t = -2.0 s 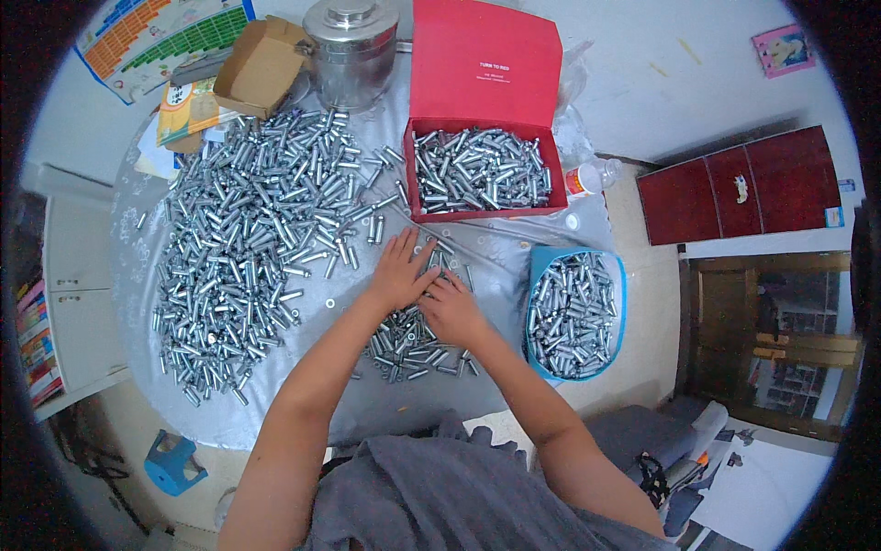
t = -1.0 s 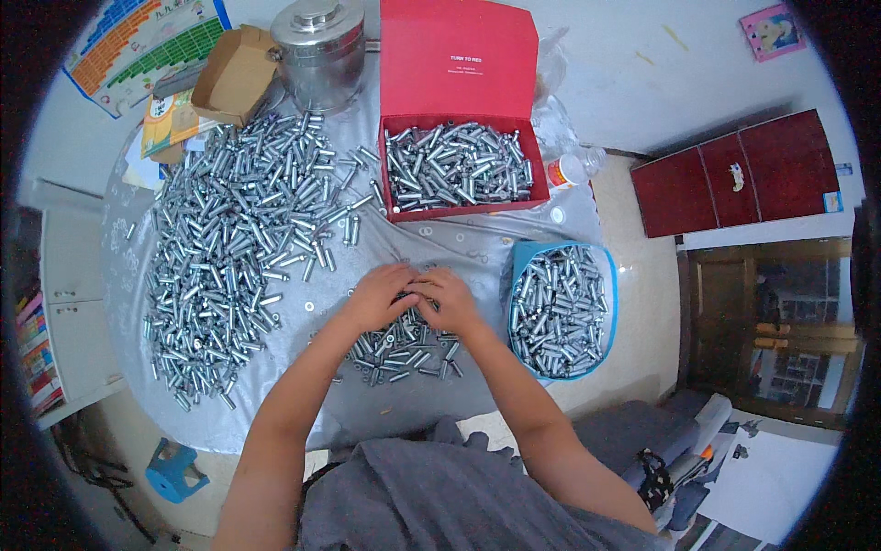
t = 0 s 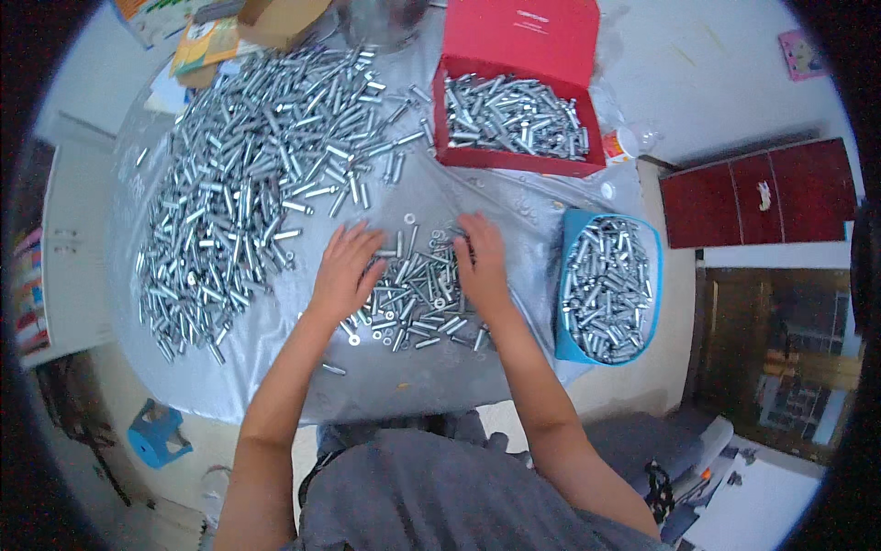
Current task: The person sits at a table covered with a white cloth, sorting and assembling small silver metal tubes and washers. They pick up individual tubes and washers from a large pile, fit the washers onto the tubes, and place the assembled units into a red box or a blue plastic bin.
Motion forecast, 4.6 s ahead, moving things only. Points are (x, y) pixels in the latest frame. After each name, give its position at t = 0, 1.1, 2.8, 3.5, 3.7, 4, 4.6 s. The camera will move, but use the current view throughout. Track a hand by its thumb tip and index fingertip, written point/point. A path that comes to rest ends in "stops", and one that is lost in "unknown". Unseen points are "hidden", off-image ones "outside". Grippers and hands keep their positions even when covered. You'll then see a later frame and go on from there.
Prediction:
small heap of loose metal fastener parts: (413, 292) (409, 339) stops
silver threaded bolt: hidden hidden (353, 276) (375, 300) (372, 304) (360, 309) (335, 307)
silver metal sleeve tube: hidden hidden (406, 304) (387, 295) (381, 302) (349, 314) (327, 311)
left hand: (379, 268)/(383, 241) (357, 322)/(351, 308) (345, 286)/(341, 261) (382, 310)/(384, 295) (384, 316)/(384, 300) (362, 308)/(362, 309) (338, 296)/(340, 313)
right hand: (460, 244)/(464, 222) (435, 316)/(427, 308) (391, 298)/(388, 288) (393, 301)/(379, 282) (389, 305)/(377, 291) (395, 306)/(392, 298) (425, 301)/(425, 284)

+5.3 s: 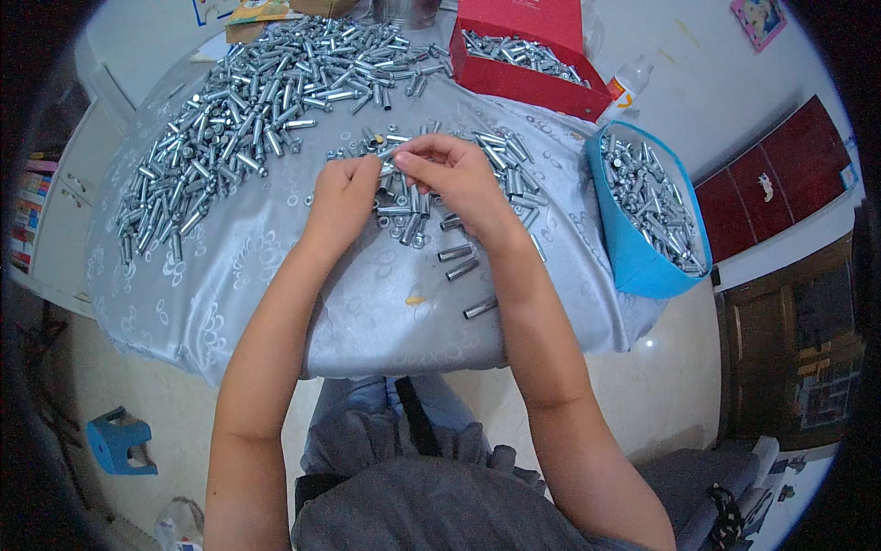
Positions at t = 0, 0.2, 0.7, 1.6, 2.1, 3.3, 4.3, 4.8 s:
small silver lock washer: hidden hidden hidden (441, 197) (399, 164) (373, 151) (384, 158) (390, 167)
left hand: (373, 157)/(370, 190) (370, 156)/(373, 187) (387, 141)/(391, 184) (387, 145)/(390, 174) (390, 155)/(388, 182) (368, 140)/(371, 161) (379, 149)/(383, 168) (382, 153)/(378, 179)
right hand: (399, 160)/(395, 154) (405, 158)/(401, 154) (394, 170)/(390, 155) (448, 203)/(454, 199) (404, 171)/(400, 173) (414, 201)/(411, 189) (401, 173)/(404, 158) (400, 162)/(393, 161)

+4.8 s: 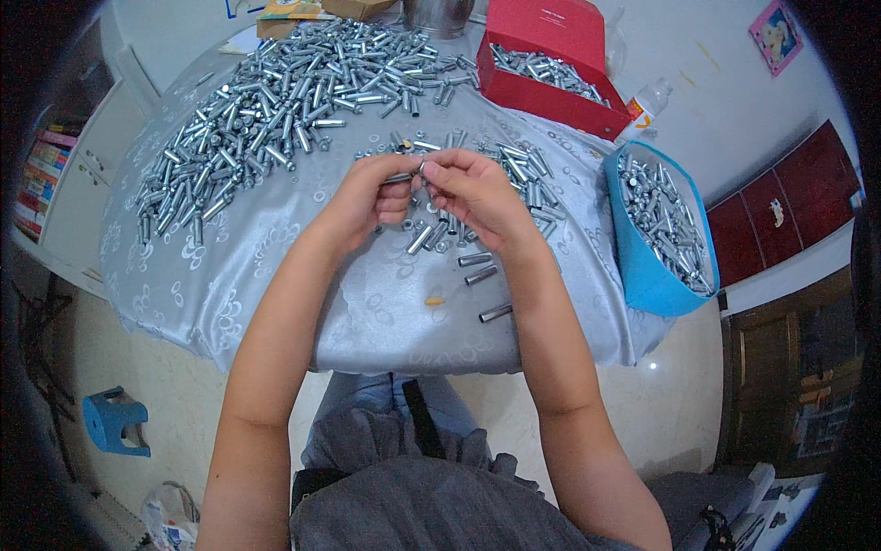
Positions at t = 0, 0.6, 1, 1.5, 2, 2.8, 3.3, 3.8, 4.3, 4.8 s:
silver threaded bolt: (403, 176) (406, 178) (404, 167) (404, 174) (395, 166) (392, 162) (386, 161) (391, 164) (401, 171) (405, 181)
silver metal sleeve tube: (394, 179) (396, 179) (391, 170) (392, 176) (385, 168) (381, 165) (376, 164) (381, 167) (392, 172) (397, 182)
flat silver washer: (414, 174) (414, 177) (409, 167) (411, 175) (404, 163) (398, 161) (402, 164) (406, 167) (411, 171) (413, 183)
silver hex nut: hidden hidden hidden hidden hidden hidden (431, 204) (424, 194) (423, 167) (419, 179)
left hand: (411, 157)/(406, 182) (413, 148)/(419, 175) (402, 133)/(403, 156) (411, 140)/(410, 164) (398, 135)/(402, 155) (397, 141)/(393, 152) (391, 145)/(384, 156) (400, 151)/(389, 161) (409, 155)/(398, 168) (415, 163)/(401, 176)
right hand: (429, 167)/(421, 165) (431, 170)/(419, 166) (423, 175)/(421, 161) (429, 199)/(435, 176) (430, 189)/(435, 178) (434, 213)/(437, 200) (443, 214)/(437, 202) (432, 201)/(429, 182) (427, 174)/(424, 157) (426, 178)/(421, 175)

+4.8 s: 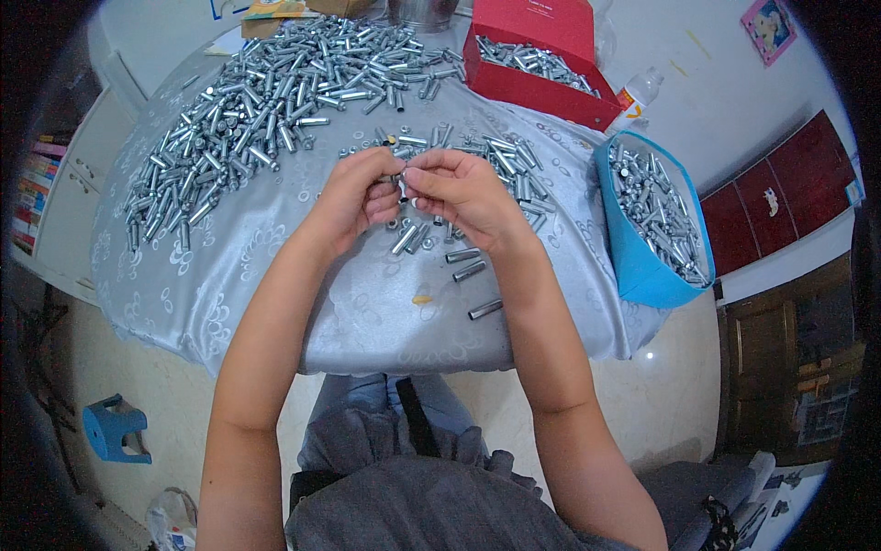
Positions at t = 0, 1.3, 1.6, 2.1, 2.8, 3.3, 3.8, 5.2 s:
silver threaded bolt: (388, 178) (393, 168) (392, 168) (392, 169) (391, 172) (377, 137) (393, 101) (398, 51)
silver metal sleeve tube: (380, 179) (382, 170) (381, 172) (381, 173) (381, 175) (367, 140) (386, 101) (393, 50)
left hand: (398, 159)/(384, 173) (389, 131)/(404, 153) (390, 132)/(405, 153) (393, 133)/(400, 160) (394, 138)/(398, 163) (384, 147)/(382, 132) (408, 106)/(391, 101) (398, 51)/(398, 51)
right hand: (410, 174)/(405, 171) (408, 171)/(410, 161) (406, 181)/(409, 162) (408, 181)/(412, 161) (405, 177)/(414, 177) (427, 147)/(418, 182) (425, 162)/(424, 184) (397, 193)/(388, 207)

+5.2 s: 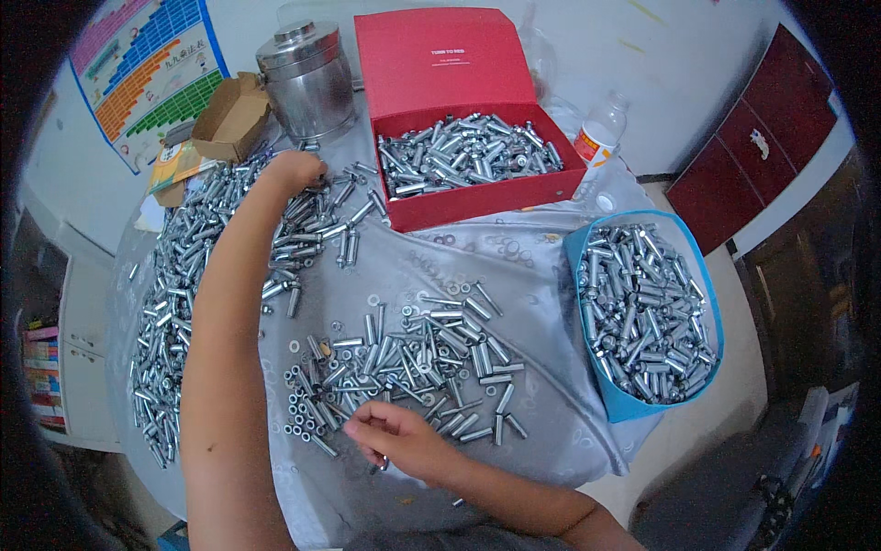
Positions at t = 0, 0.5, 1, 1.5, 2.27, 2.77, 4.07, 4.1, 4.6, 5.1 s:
silver threaded bolt: hidden hidden hidden hidden hidden (336, 379) (360, 394) (361, 394) (328, 385) (331, 411)
silver metal sleeve tube: hidden hidden hidden hidden hidden (388, 349) (384, 404) (383, 406) (338, 389) (324, 418)
left hand: (311, 176)/(313, 173) (292, 147)/(278, 144) (339, 343)/(326, 322) (304, 369)/(282, 336) (275, 363)/(277, 345) (332, 387)/(333, 371) (338, 393)/(340, 368) (341, 393)/(341, 368) (314, 394)/(325, 364) (333, 409)/(343, 418)
right hand: (350, 426)/(348, 434) (350, 414)/(350, 424) (389, 341)/(383, 352) (398, 350)/(393, 324) (412, 357)/(402, 339) (388, 355)/(383, 336) (365, 408)/(348, 380) (364, 410)/(347, 383) (356, 405)/(350, 381) (349, 418)/(346, 397)

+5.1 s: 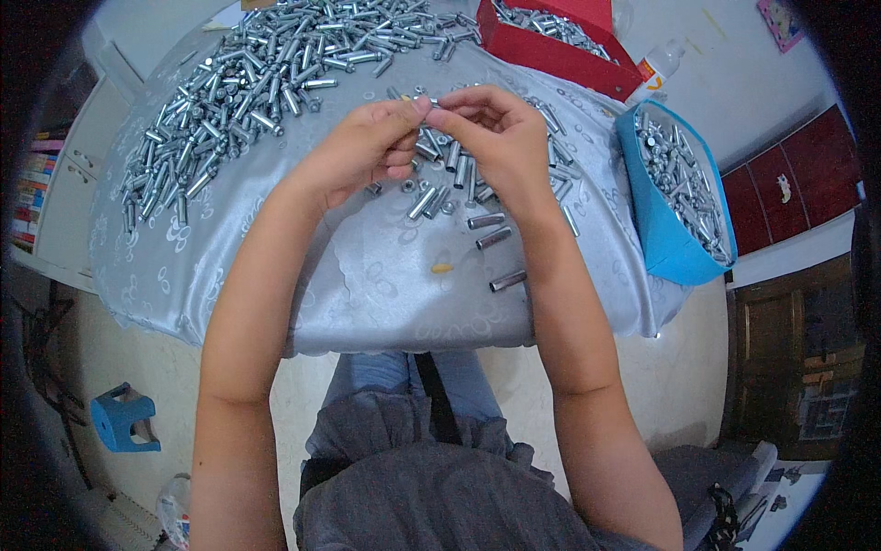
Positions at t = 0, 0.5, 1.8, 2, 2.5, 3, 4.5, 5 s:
silver threaded bolt: (417, 109) (364, 85) (305, 68) (305, 69) (320, 65) (385, 102) (409, 118) (414, 138)
silver metal sleeve tube: (403, 117) (352, 96) (298, 79) (299, 79) (312, 79) (370, 110) (393, 122) (400, 141)
flat silver washer: hidden hidden (364, 116) (366, 115) (383, 84) (402, 96) (422, 121) (432, 133)
left hand: (426, 100)/(420, 128) (357, 77)/(370, 92) (294, 60)/(312, 63) (294, 60)/(314, 62) (312, 59)/(333, 67) (392, 92)/(388, 112) (417, 107)/(420, 119) (420, 122)/(408, 133)
right hand: (436, 118)/(440, 101) (450, 129)/(452, 121) (369, 123)/(365, 114) (370, 118)/(365, 111) (384, 87)/(392, 86) (406, 104)/(406, 94) (419, 131)/(421, 133) (433, 140)/(440, 135)

